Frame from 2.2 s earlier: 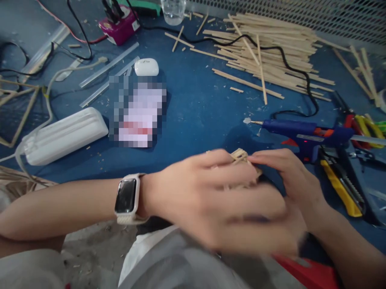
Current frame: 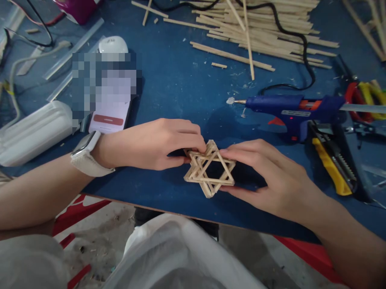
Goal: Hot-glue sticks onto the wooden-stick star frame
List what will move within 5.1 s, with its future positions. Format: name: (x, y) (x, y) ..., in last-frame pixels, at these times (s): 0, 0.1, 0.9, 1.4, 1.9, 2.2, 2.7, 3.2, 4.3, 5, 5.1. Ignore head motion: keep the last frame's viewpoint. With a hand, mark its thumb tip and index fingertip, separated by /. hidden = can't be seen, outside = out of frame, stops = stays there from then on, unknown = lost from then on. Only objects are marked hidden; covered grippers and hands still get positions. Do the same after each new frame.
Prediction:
left hand: (191, 153)/(202, 156) (191, 153)/(203, 157) (194, 152)/(206, 152) (194, 150)/(202, 154) (196, 148)/(199, 156) (195, 149)/(198, 156) (195, 149)/(197, 157) (191, 147)/(207, 151) (180, 148)/(206, 148) (185, 152)/(208, 152) (186, 152)/(209, 152)
right hand: (220, 179)/(219, 156) (221, 179)/(220, 156) (251, 162)/(236, 146) (241, 155)/(234, 155) (242, 154)/(235, 155) (240, 155)/(235, 156) (240, 155)/(234, 156) (241, 156)/(236, 158) (220, 179)/(227, 157) (214, 182)/(224, 159) (213, 183)/(224, 158)

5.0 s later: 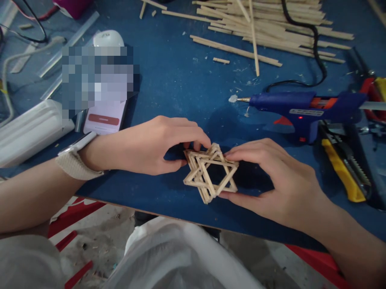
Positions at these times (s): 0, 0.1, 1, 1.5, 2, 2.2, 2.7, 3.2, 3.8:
left hand: (183, 153)/(208, 154) (185, 153)/(208, 154) (190, 153)/(202, 160) (191, 153)/(204, 161) (188, 150)/(208, 153) (189, 150)/(206, 153) (190, 157)/(196, 167) (190, 178)/(206, 156) (193, 155)/(202, 156)
right hand: (214, 185)/(224, 161) (213, 187)/(224, 161) (226, 182)/(225, 162) (227, 183)/(224, 166) (228, 184)/(228, 158) (228, 184)/(227, 159) (241, 179)/(228, 154) (246, 168)/(230, 150) (242, 163)/(234, 163)

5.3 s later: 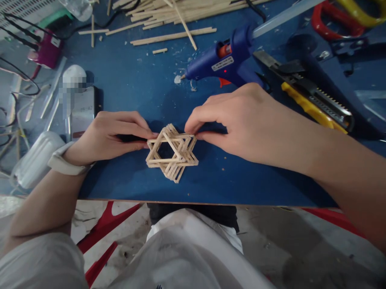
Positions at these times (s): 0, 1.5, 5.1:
wooden-stick star frame: (172, 153) (176, 153) (111, 77)
left hand: (147, 141)/(160, 137) (153, 139)/(162, 142) (110, 125)/(119, 71)

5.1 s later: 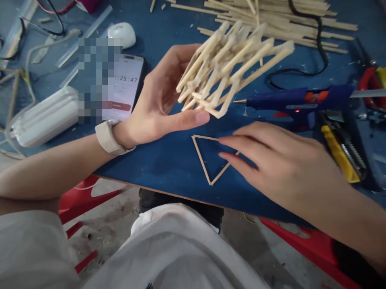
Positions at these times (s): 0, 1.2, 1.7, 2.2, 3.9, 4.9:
wooden-stick star frame: (229, 68) (236, 122) (233, 130) (225, 160) (222, 157) (220, 157)
wooden-stick triangle: (214, 155) (214, 155) (215, 163) hidden hidden hidden
blue hot glue gun: (302, 102) (302, 102) (302, 102) (300, 103) (318, 115) (315, 116)
left hand: (214, 120)/(217, 60) (223, 164)/(230, 93) (222, 166)/(231, 98) (205, 167)/(226, 137) (203, 161)/(220, 139) (201, 160)/(205, 147)

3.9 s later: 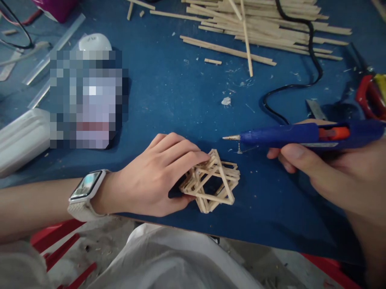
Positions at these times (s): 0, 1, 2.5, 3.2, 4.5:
wooden-stick star frame: (211, 181) (210, 179) (213, 203) stops
blue hot glue gun: (314, 137) (310, 137) hidden (293, 157) (299, 162)
left hand: (191, 183)/(208, 160) (190, 181)/(193, 169) (197, 194)/(197, 189) (195, 192)/(190, 198) (195, 189)/(191, 196)
right hand: (277, 142)/(282, 159) (263, 152)/(279, 149) unknown

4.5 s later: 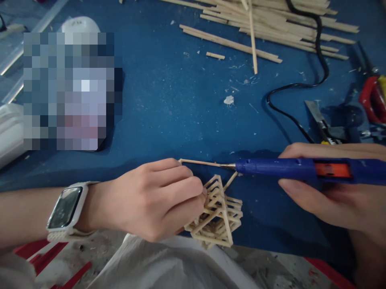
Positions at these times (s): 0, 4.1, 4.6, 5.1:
wooden-stick star frame: (215, 214) (222, 216) (216, 187) (226, 209)
blue hot glue gun: (311, 170) hidden (313, 112) (296, 119)
left hand: (196, 196)/(190, 202) (200, 203)/(198, 202) (198, 191)/(204, 167) (199, 202)/(210, 189)

